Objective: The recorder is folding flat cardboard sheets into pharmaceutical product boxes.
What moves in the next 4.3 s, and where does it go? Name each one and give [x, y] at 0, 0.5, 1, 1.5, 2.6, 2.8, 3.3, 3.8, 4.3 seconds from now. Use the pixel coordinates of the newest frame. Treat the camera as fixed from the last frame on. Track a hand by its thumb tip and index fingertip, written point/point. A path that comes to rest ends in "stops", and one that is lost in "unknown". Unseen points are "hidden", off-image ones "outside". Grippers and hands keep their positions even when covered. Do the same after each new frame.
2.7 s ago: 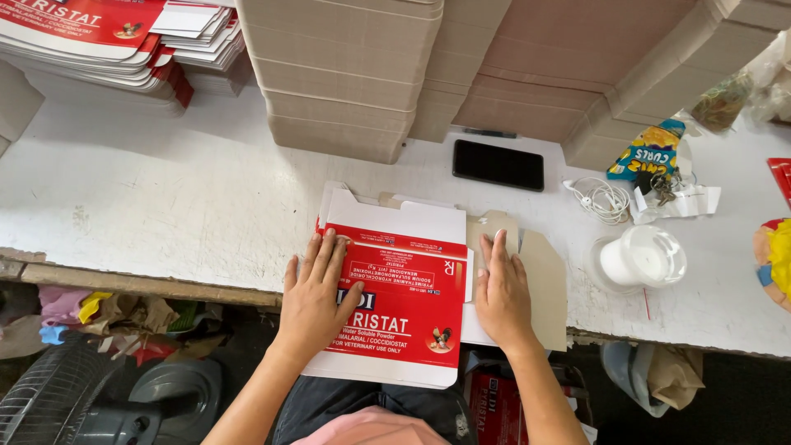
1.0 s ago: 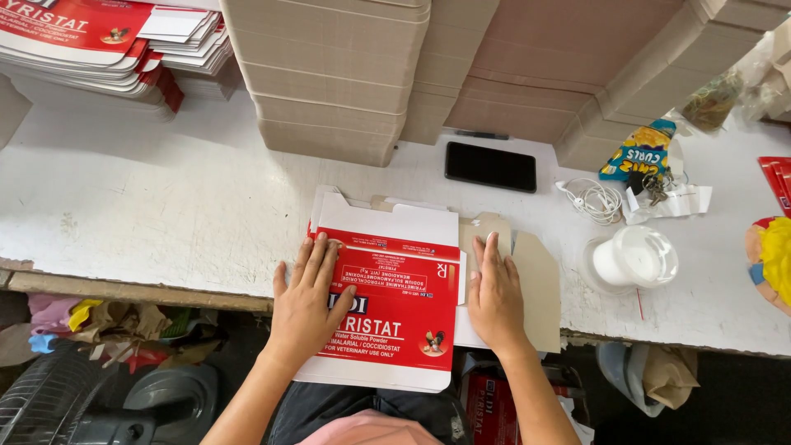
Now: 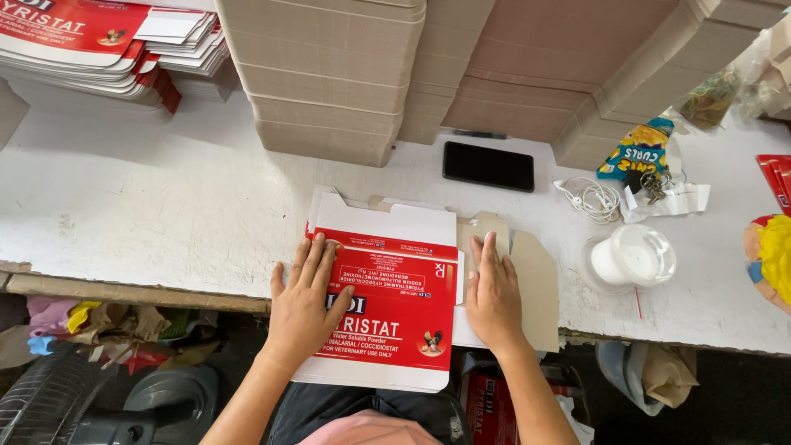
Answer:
left hand: [350, 290]/[329, 243] [349, 289]/[329, 243] [349, 289]/[329, 243] [376, 370]/[362, 270] [372, 396]/[371, 307] [373, 396]/[372, 307] [368, 385]/[371, 310] stops
right hand: [473, 273]/[494, 233] [472, 271]/[493, 232] [473, 272]/[491, 233] [473, 275]/[492, 234] [595, 270]/[620, 255] [597, 268]/[621, 254] [609, 266]/[628, 251] [585, 271]/[571, 253] [495, 280]/[482, 260]

